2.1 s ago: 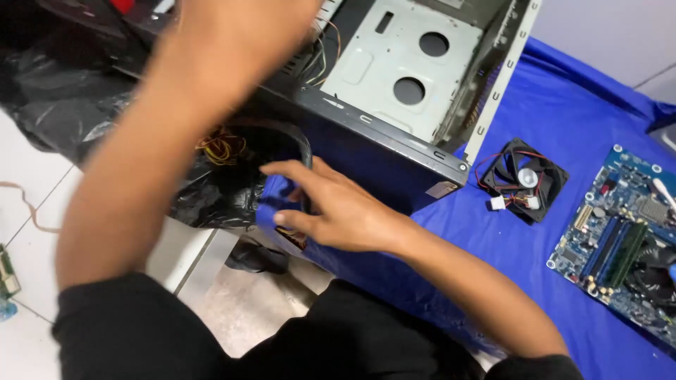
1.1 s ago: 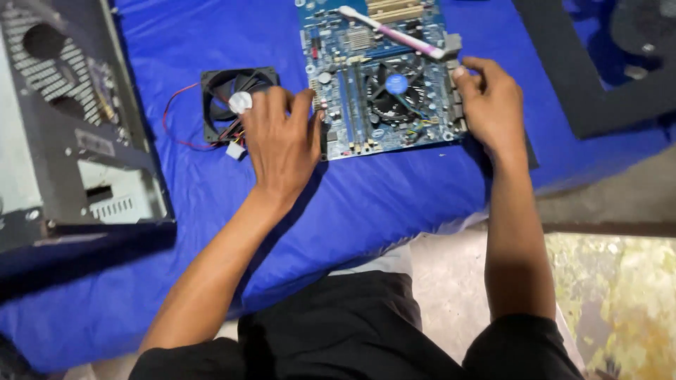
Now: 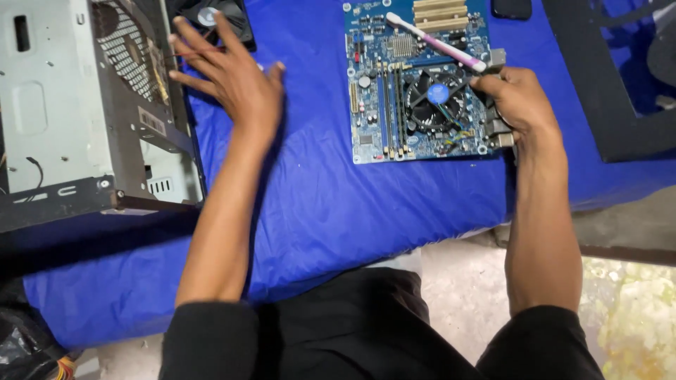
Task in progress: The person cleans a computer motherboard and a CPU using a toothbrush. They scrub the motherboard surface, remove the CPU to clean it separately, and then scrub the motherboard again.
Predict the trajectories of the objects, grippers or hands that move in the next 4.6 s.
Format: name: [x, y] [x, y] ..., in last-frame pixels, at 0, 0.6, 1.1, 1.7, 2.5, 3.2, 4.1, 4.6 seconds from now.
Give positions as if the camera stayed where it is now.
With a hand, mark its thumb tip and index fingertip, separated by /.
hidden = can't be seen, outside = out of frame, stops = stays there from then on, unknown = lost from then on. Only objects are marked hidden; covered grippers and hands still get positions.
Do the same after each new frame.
black case fan: [211, 19] [201, 34] stops
blue motherboard: [423, 74] [335, 128] [321, 146] [312, 141] [310, 128] [314, 140] [318, 136] [317, 101]
left hand: [282, 64]/[224, 17] [252, 148]/[236, 127] [287, 154]/[278, 133] [279, 145]/[278, 136] [282, 128]/[281, 127] [289, 129]/[282, 129] [255, 144]/[240, 144] [261, 108]/[237, 100]
right hand: [472, 82]/[484, 91] [395, 131]/[394, 132] [376, 136]/[408, 141] [385, 138]/[391, 138] [399, 117]/[397, 122] [394, 116]/[394, 119] [366, 112]/[384, 105] [367, 80]/[384, 77]

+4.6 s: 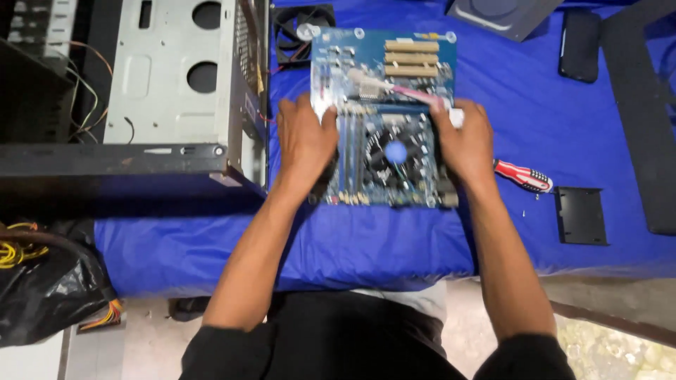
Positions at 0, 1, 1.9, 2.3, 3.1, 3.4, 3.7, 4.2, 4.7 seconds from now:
blue motherboard: [384, 118] [371, 115] [371, 118] [368, 117] [368, 118] [368, 118] [369, 117] [371, 116] [365, 117]
pink and white toothbrush: [401, 91] [429, 69] [425, 86] [423, 85] [422, 87] [421, 90] [422, 89] [434, 84] [348, 84]
left hand: [331, 115]/[309, 105] [349, 98]/[339, 82] [349, 104]/[336, 101] [336, 145]/[330, 153] [352, 195]/[335, 185] [355, 189]/[339, 179] [368, 186]/[340, 185] [359, 170]/[347, 179] [343, 181]/[344, 166]
right hand: [433, 109]/[447, 108] [437, 74]/[433, 69] [427, 86]/[426, 88] [424, 87]/[424, 89] [427, 85]/[424, 86] [425, 86]/[424, 89] [424, 85]/[425, 90] [422, 84]/[428, 84] [344, 101]/[341, 98]

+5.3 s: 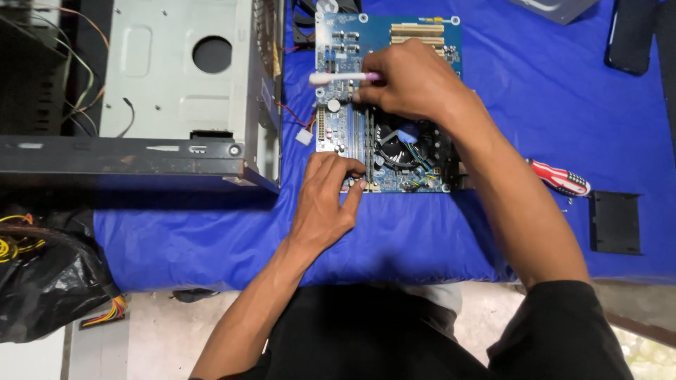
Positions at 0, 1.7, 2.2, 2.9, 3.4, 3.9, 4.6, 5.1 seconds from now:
pink and white toothbrush: [368, 76] hidden hidden [456, 92] [464, 89] [464, 98] [359, 98] [358, 88]
pair of green RAM sticks: [369, 137] hidden hidden hidden [368, 1] [368, 1] [368, 1] hidden
left hand: [361, 182]/[362, 173] [361, 181]/[361, 167] [359, 178]/[359, 165] [374, 177]/[369, 177] [394, 165]/[377, 163] [403, 175]/[368, 172] [374, 154]/[355, 166] [376, 153]/[356, 166]

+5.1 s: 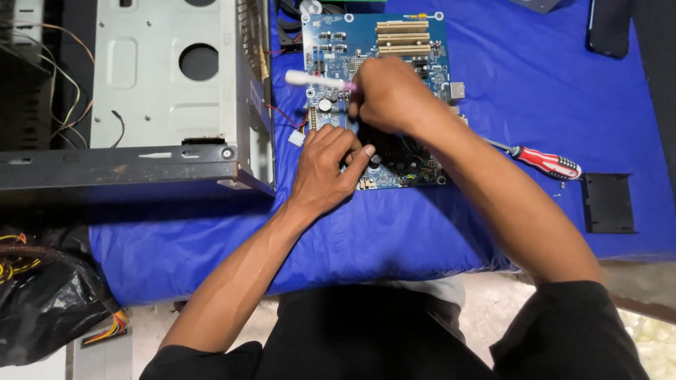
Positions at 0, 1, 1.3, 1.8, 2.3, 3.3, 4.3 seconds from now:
pink and white toothbrush: [346, 85] [426, 99] [433, 100] [441, 162] [435, 164] [425, 194] [499, 168]
left hand: [369, 148]/[350, 162] [371, 148]/[350, 165] [372, 146]/[350, 163] [376, 147]/[355, 163] [374, 148]/[355, 163] [383, 152]/[360, 161] [409, 177]/[394, 107]
right hand: [359, 105]/[359, 102] [447, 104]/[425, 95] [443, 106]/[427, 106] [442, 168]/[443, 151] [415, 157]/[431, 151] [409, 181]/[411, 179] [468, 159]/[468, 153]

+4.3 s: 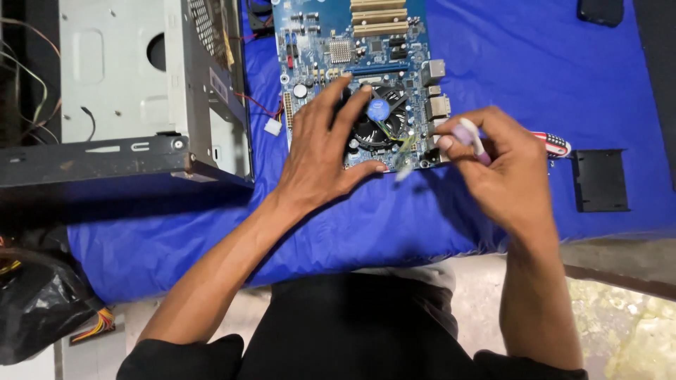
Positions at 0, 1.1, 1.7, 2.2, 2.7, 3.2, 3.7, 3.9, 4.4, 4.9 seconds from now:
pink and white toothbrush: [477, 148] [462, 117] [459, 122] [445, 29] [432, 35] [431, 37] [429, 39] [430, 39] [428, 42] [443, 17]
square CPU chip: hidden [373, 119] [373, 119] [373, 119] [373, 119] [373, 119] [373, 119] [376, 119] [375, 121] [344, 54]
left hand: [387, 162]/[365, 88] outside outside [350, 104]/[346, 49] [350, 104]/[347, 94] [372, 138]/[377, 133] [366, 138]/[369, 131] [375, 132]/[374, 108] [364, 132]/[365, 104] [352, 52]/[337, 55]
right hand: [445, 139]/[444, 133] [459, 128]/[457, 137] [456, 138]/[454, 131] [439, 47]/[434, 41] [424, 42]/[436, 63] [425, 45]/[435, 65] [424, 47]/[434, 67] [423, 48]/[433, 67] [422, 50]/[433, 69] [450, 38]/[438, 19]

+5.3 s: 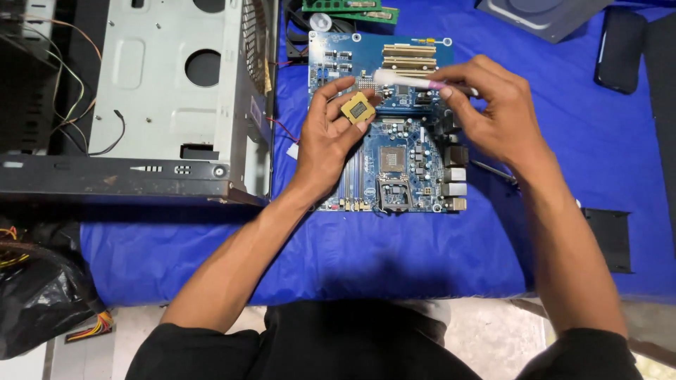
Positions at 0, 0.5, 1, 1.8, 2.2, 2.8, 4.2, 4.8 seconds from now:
pink and white toothbrush: [433, 84] [422, 106] [417, 115] [417, 124] [438, 107] [430, 111] [425, 113] [408, 123]
square CPU chip: [358, 109] [364, 113] [374, 117] [370, 115] [371, 114] [369, 119] [368, 122] [373, 122]
left hand: [370, 120]/[351, 82] [369, 132]/[368, 85] [379, 136]/[386, 91] [376, 131]/[379, 90] [367, 130]/[378, 89] [374, 135]/[376, 91] [376, 137]/[360, 83] [375, 133]/[361, 79]
right hand: [440, 87]/[432, 80] [431, 110]/[423, 98] [427, 120]/[424, 112] [426, 126]/[425, 125] [448, 106]/[448, 109] [442, 110]/[438, 114] [439, 116]/[430, 113] [429, 128]/[416, 122]

